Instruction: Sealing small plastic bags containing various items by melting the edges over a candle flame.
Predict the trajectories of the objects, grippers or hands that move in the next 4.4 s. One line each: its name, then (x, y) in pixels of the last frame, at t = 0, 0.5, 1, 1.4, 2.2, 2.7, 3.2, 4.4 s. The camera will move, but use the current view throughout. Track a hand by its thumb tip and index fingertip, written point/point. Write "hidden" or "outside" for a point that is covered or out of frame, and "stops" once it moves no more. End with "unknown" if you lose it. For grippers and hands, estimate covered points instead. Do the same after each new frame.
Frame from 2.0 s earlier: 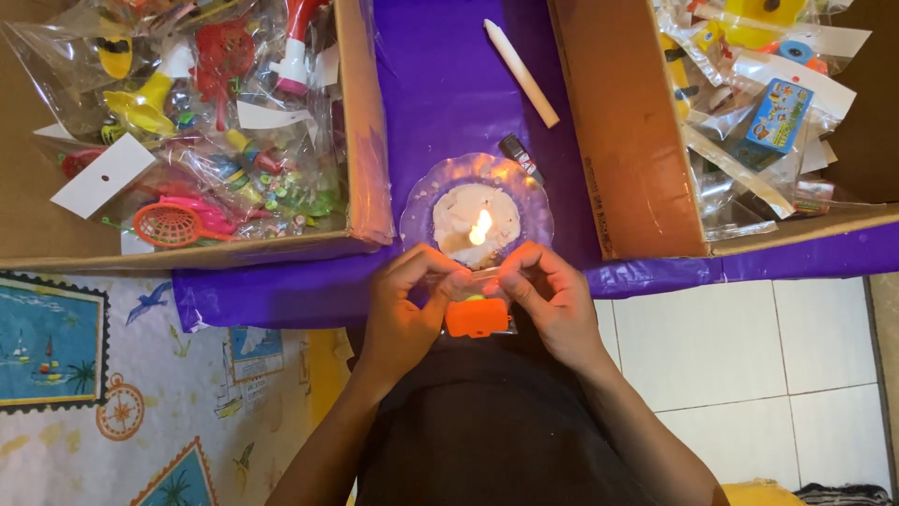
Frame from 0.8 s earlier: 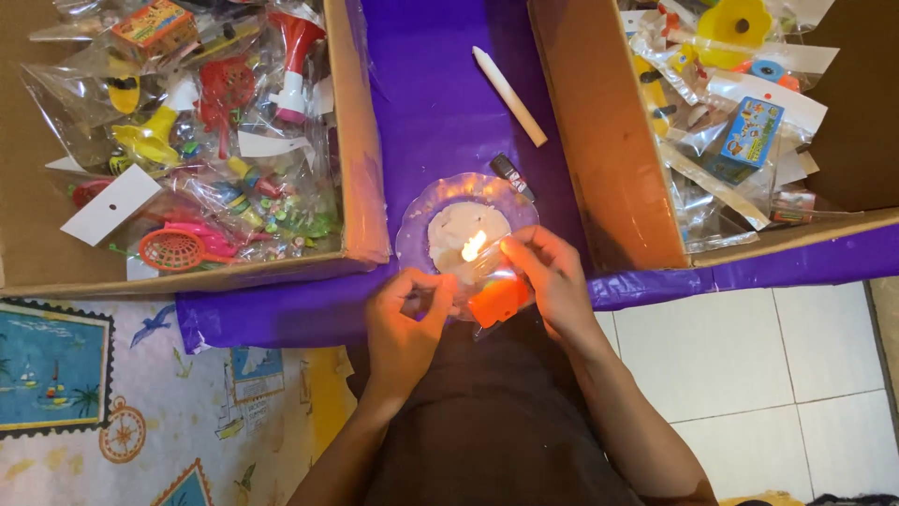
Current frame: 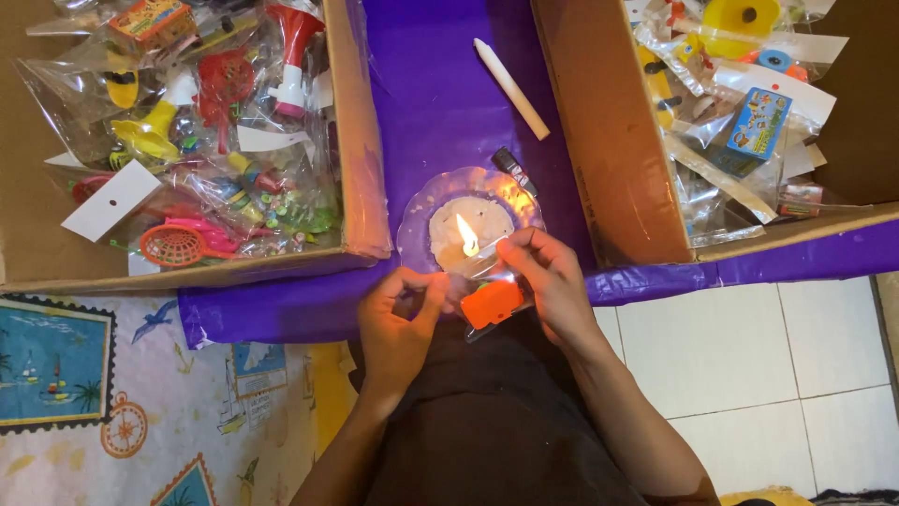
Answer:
clear plastic bag with orange toy: (489, 295) (486, 294) (496, 295) (481, 298) (486, 295) (494, 291) (481, 302) (471, 334)
left hand: (448, 279)/(450, 294) (443, 276)/(443, 287) (457, 277)/(458, 290) (434, 280)/(434, 291) (440, 286)/(442, 285) (453, 282)/(454, 279) (436, 292)/(438, 289) (469, 313)/(460, 327)
right hand: (506, 242)/(501, 256) (500, 239)/(496, 252) (515, 241)/(509, 252) (498, 245)/(493, 258) (503, 244)/(497, 254) (512, 238)/(504, 246) (496, 247)/(493, 259) (473, 316)/(474, 303)

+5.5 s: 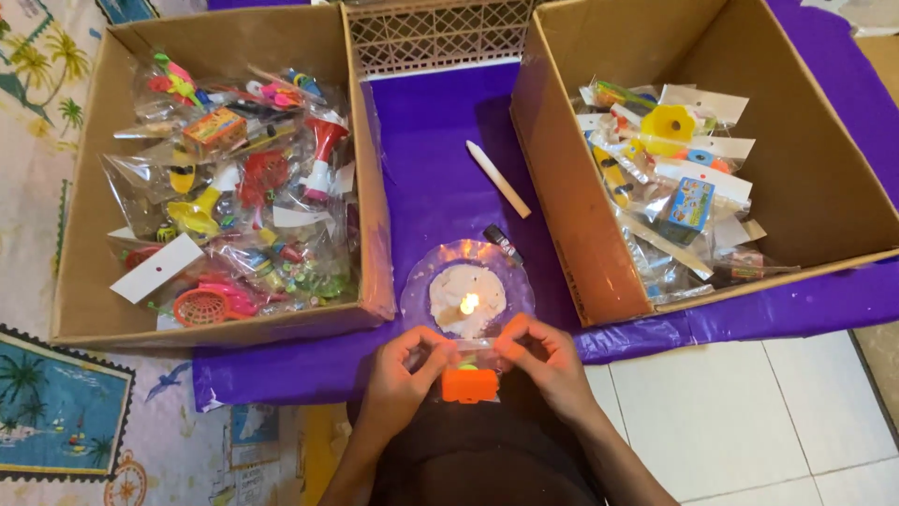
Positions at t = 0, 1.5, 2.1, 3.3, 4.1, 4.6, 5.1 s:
clear plastic bag with orange toy: (471, 375) (496, 346) (495, 343) (495, 359) (494, 354) (499, 340) (497, 346)
left hand: (450, 344)/(454, 359) (457, 332)/(457, 351) (468, 328)/(470, 344) (471, 336)/(475, 351) (470, 335)/(473, 348) (465, 326)/(467, 344) (464, 331)/(465, 350)
right hand: (498, 343)/(500, 357) (506, 292)/(507, 309) (503, 315)/(504, 312) (515, 322)/(499, 320) (506, 309)/(500, 317) (503, 291)/(498, 303) (502, 297)/(496, 310)

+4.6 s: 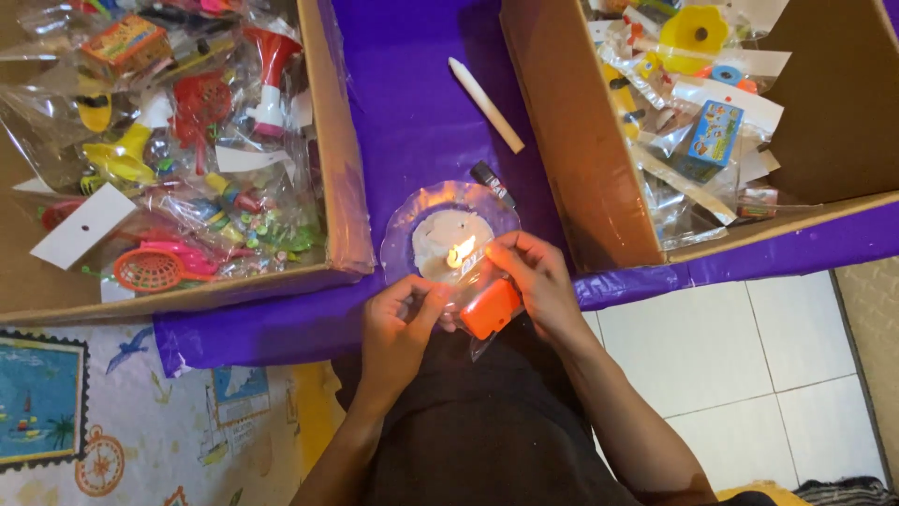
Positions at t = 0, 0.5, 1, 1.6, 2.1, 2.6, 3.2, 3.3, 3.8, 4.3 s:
clear plastic bag with orange toy: (485, 299) (483, 308) (479, 309) (479, 312) (466, 315) (450, 332) (456, 349) (455, 350) (483, 309) (477, 298)
left hand: (447, 288)/(450, 307) (447, 293)/(448, 313) (442, 294)/(444, 318) (436, 288)/(438, 312) (425, 293)/(426, 322) (415, 329)/(412, 297) (442, 331)/(443, 337) (440, 327)/(439, 341) (456, 299)/(453, 309) (452, 286)/(447, 299)
right hand: (489, 244)/(484, 257) (488, 252)/(481, 267) (492, 251)/(485, 259) (500, 254)/(491, 268) (489, 260)/(481, 273) (459, 298)/(457, 310) (453, 316)/(456, 325) (454, 318)/(457, 325) (488, 261)/(484, 274) (478, 252)/(476, 266)

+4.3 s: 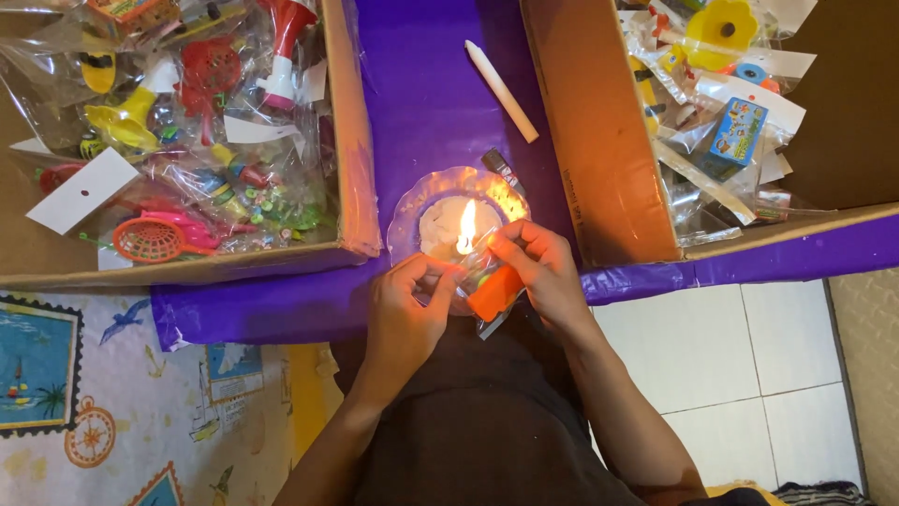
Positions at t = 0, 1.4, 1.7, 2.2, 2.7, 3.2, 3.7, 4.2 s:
clear plastic bag with orange toy: (490, 285) (495, 286) (483, 289) (472, 299) (459, 304) (449, 300) (497, 297) (457, 296)
left hand: (466, 271)/(459, 284) (465, 271)/(464, 274) (450, 271)/(448, 272) (434, 261)/(434, 261) (431, 266)/(438, 271) (421, 260)/(427, 276) (470, 261)/(471, 271) (432, 251)/(432, 264)
right hand: (493, 239)/(490, 253) (501, 239)/(498, 253) (492, 240)/(488, 250) (491, 247)/(489, 259) (487, 259)/(484, 267) (484, 256)/(480, 266) (543, 260)/(540, 269) (499, 253)/(495, 264)

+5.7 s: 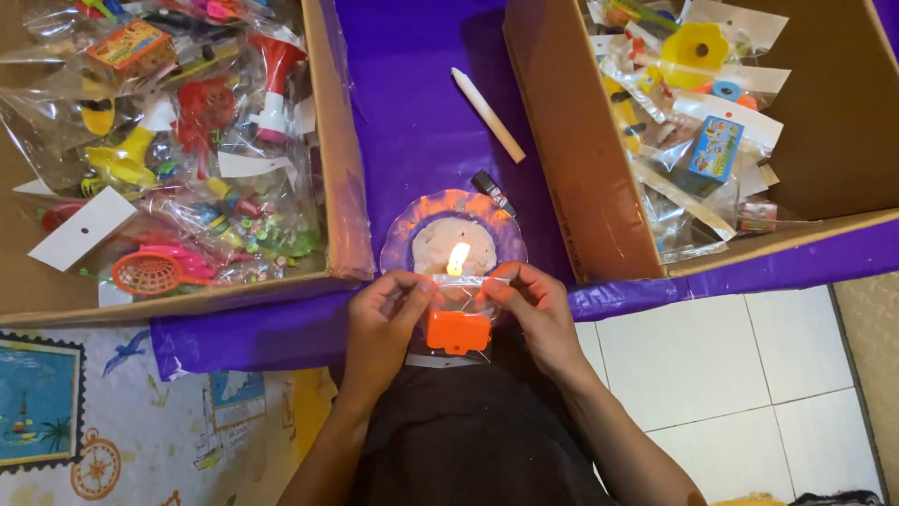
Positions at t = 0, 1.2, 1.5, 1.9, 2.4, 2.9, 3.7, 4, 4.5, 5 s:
clear plastic bag with orange toy: (457, 323) (470, 324) (462, 323) (460, 324) (481, 320) (456, 322) (480, 322) (468, 325) (462, 341) (472, 339)
left hand: (430, 281)/(435, 293) (440, 293)/(439, 295) (432, 285)/(433, 291) (431, 288)/(434, 293) (448, 290)/(452, 290) (419, 286)/(423, 293) (447, 289)/(447, 293) (435, 303)/(428, 289) (438, 310)/(431, 288) (458, 311)/(458, 310)
right hand: (484, 282)/(480, 292) (506, 278)/(504, 290) (496, 279)/(493, 288) (497, 279)/(492, 290) (521, 277)/(516, 289) (493, 276)/(489, 288) (522, 281)/(519, 296) (503, 279)/(498, 297) (484, 293)/(483, 309) (487, 293)/(483, 302)

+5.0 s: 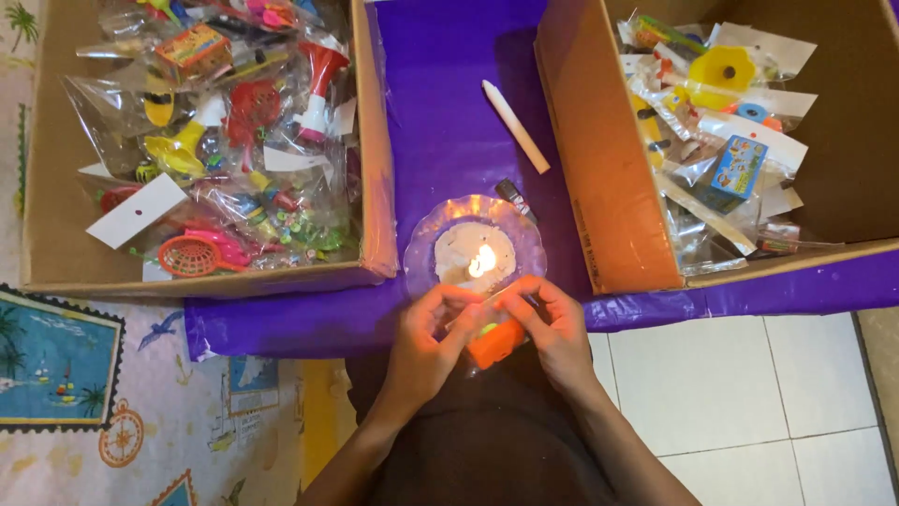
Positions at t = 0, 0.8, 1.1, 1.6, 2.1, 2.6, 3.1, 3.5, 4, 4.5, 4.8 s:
clear plastic bag with orange toy: (493, 336) (525, 300) (520, 305) (520, 310) (510, 314) (494, 314) (503, 321) (485, 321) (481, 320) (508, 321) (479, 318)
left hand: (482, 307)/(481, 307) (486, 290)/(483, 298) (475, 294)/(473, 299) (470, 299)/(468, 304) (464, 288)/(464, 296) (454, 283)/(454, 291) (466, 284)/(467, 290) (446, 283)/(447, 294) (443, 280)/(445, 287) (470, 283)/(469, 290) (440, 281)/(440, 290)
right hand: (509, 294)/(504, 302) (533, 252)/(527, 261) (533, 256)/(528, 265) (534, 261)/(529, 269) (527, 272)/(524, 279) (519, 270)/(514, 279) (538, 282)/(531, 291) (520, 281)/(512, 289) (518, 280)/(509, 286) (545, 280)/(539, 288) (515, 276)/(509, 283)

